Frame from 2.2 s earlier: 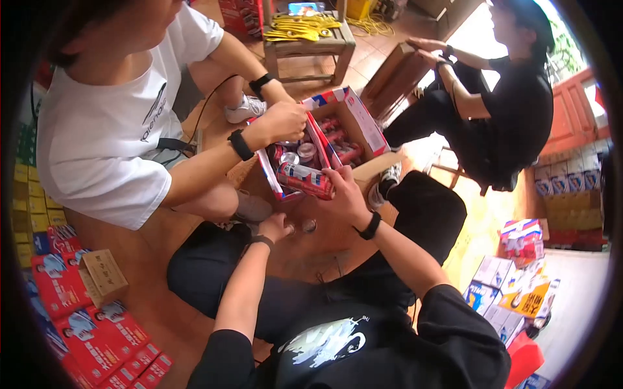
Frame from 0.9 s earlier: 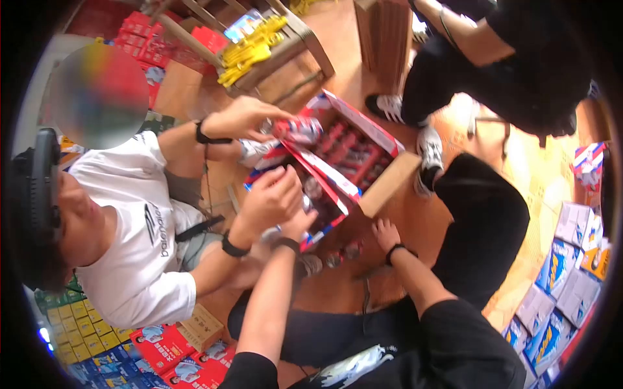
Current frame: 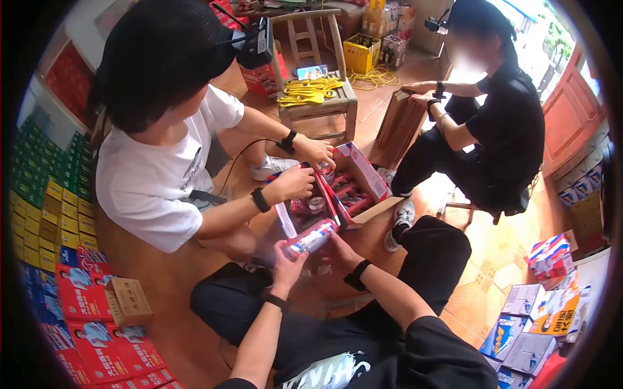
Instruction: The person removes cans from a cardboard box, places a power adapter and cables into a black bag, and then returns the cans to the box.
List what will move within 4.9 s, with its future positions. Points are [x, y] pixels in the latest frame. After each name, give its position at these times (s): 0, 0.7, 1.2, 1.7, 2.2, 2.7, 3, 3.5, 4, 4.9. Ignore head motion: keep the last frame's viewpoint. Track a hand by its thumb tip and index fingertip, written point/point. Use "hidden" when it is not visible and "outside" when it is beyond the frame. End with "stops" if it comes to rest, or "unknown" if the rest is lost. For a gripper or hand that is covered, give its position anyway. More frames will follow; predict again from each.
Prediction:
red drink can: [311, 238] [356, 238] [356, 245] hidden hidden hidden hidden hidden hidden hidden
red drink can: hidden [316, 203] [316, 203] [316, 203] [308, 201] [303, 226] [318, 242] [337, 246] hidden hidden
left hand: [307, 253]/[286, 242] [322, 268]/[317, 258] [318, 276]/[316, 265] [323, 215]/[319, 208] [320, 212]/[315, 202] [302, 233]/[285, 229] [299, 249]/[285, 244] [311, 263]/[303, 259] [314, 278]/[309, 266] [313, 278]/[308, 265]
right hand: [331, 233]/[322, 236] [350, 238]/[362, 234] [352, 247]/[354, 237] [353, 251]/[364, 239] [356, 248]/[368, 235] [341, 238]/[345, 233] [347, 232]/[334, 235] [336, 248]/[349, 235] [325, 254]/[331, 242] [328, 262]/[330, 252]

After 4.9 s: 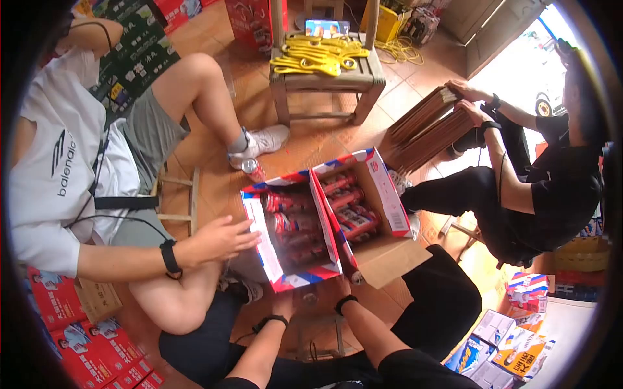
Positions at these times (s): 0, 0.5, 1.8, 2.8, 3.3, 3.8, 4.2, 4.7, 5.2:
left hand: [297, 306]/[291, 290] [294, 299]/[292, 296] [289, 328]/[288, 315] [287, 333]/[285, 323] [289, 331]/[289, 319] [288, 332]/[288, 320] [288, 333]/[288, 323] [288, 333]/[287, 323] [289, 322]/[288, 304]
right hand: [317, 296]/[320, 282] [314, 297]/[323, 287] [328, 280]/[330, 271] unknown

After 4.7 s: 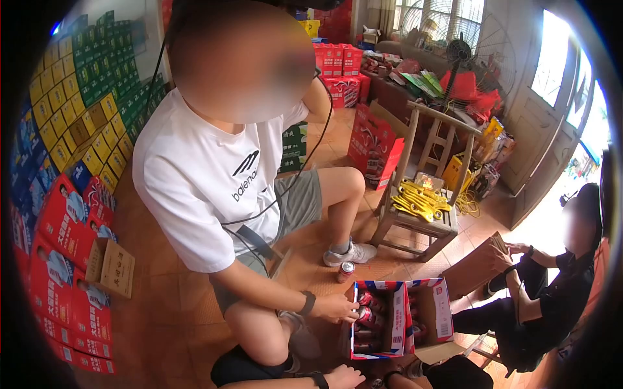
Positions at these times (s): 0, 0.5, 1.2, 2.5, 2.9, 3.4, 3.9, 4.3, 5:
red drink can: hidden [380, 374] [373, 387] [382, 381] [378, 381] [380, 378] [384, 382] [397, 346] [379, 333]
left hand: [353, 388]/[355, 381] [352, 383]/[357, 369] outside/[367, 384] outside/[383, 375] outside/[381, 374] outside/[382, 371] outside/[387, 365] [352, 386]/[349, 375] [347, 386]/[348, 375]
right hand: [369, 362]/[374, 360] [371, 379]/[393, 373] outside outside/[396, 379] outside/[369, 380] [370, 386]/[397, 382] outside/[395, 370] [393, 357]/[413, 335] [372, 339]/[384, 323]

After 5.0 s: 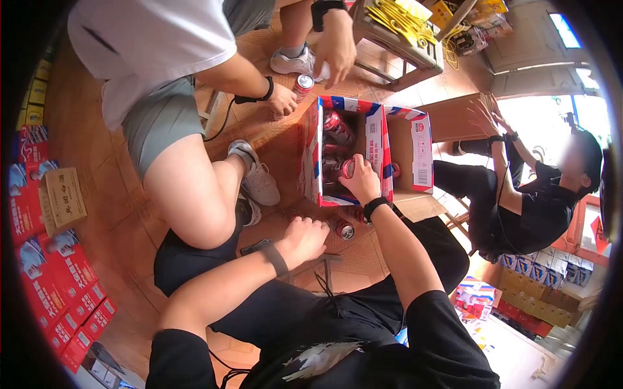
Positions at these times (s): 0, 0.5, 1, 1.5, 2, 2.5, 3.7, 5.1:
red drink can: hidden [313, 230] [299, 222] [323, 234] [389, 213] [360, 155] [356, 161] [356, 161]
red drink can: [345, 230] [345, 230] [345, 230] [345, 230] [345, 230] [345, 230] [334, 229] [379, 213]
red drink can: [349, 169] [352, 185] stops
left hand: [320, 248]/[320, 231] [317, 239]/[315, 227] [301, 233]/[307, 211] [321, 253]/[325, 229] [382, 240]/[394, 206] [364, 169]/[369, 146] [332, 246]/[331, 230] [380, 234]/[379, 205]
right hand: [343, 179]/[357, 158] [367, 201]/[375, 188] [360, 234]/[361, 224] [347, 236]/[350, 216] [341, 225]/[338, 220] [345, 238]/[349, 219] [346, 237]/[347, 219] [345, 239]/[346, 234]

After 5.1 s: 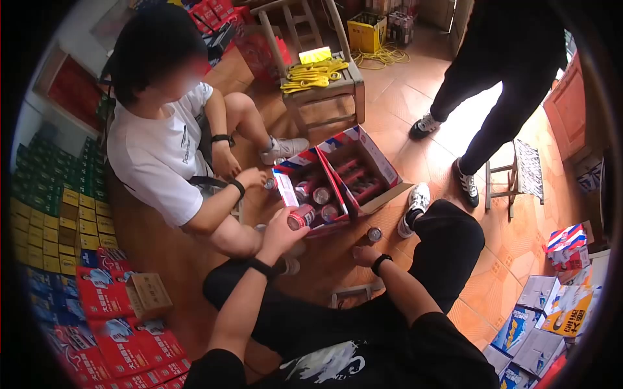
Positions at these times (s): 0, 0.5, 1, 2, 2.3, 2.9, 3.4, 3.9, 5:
red drink can: [302, 216] [312, 216] [315, 218] [305, 206] [305, 206] [305, 206] [305, 206] [305, 206] hidden
red drink can: [358, 253] [359, 253] [359, 257] [364, 256] [359, 261] [342, 256] [308, 226] [307, 217] [302, 195]
left hand: [306, 229]/[296, 210] [320, 223]/[315, 209] [316, 224]/[318, 208] [322, 231]/[313, 223] [318, 245]/[316, 228] [341, 267]/[338, 244] [315, 243]/[301, 217] [312, 222]/[298, 202] [315, 197]/[294, 178]
right hand: [353, 259]/[354, 255] [359, 252]/[365, 249] [356, 258]/[360, 252] [357, 259]/[359, 256] [350, 269]/[357, 257] [333, 265]/[343, 251] [374, 235]/[383, 228] [369, 248]/[377, 232] [367, 242]/[370, 232]

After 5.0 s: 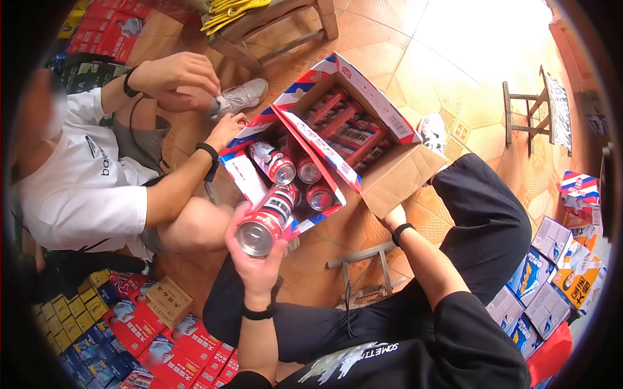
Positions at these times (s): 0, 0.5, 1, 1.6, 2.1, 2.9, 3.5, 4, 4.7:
red drink can: hidden hidden hidden [381, 213] [333, 260] [256, 240] [263, 209] [268, 217] [268, 217]
red drink can: [267, 220] [286, 155] [286, 152] [282, 162] [282, 162] [282, 162] [282, 162] [282, 162] hidden
left hand: [287, 240]/[241, 211] [300, 180]/[296, 152] [302, 169]/[285, 140] [333, 300]/[336, 287] [319, 286]/[320, 272] [323, 285]/[324, 269] [321, 288]/[321, 272] [320, 280]/[320, 266] [331, 280]/[327, 269]
right hand: [373, 207]/[375, 193] [374, 206]/[376, 199] [374, 205]/[371, 200] [378, 223]/[389, 206] [335, 275]/[351, 246] [268, 262]/[273, 236] [276, 235]/[285, 212] [286, 250]/[282, 222] [333, 268]/[335, 256]

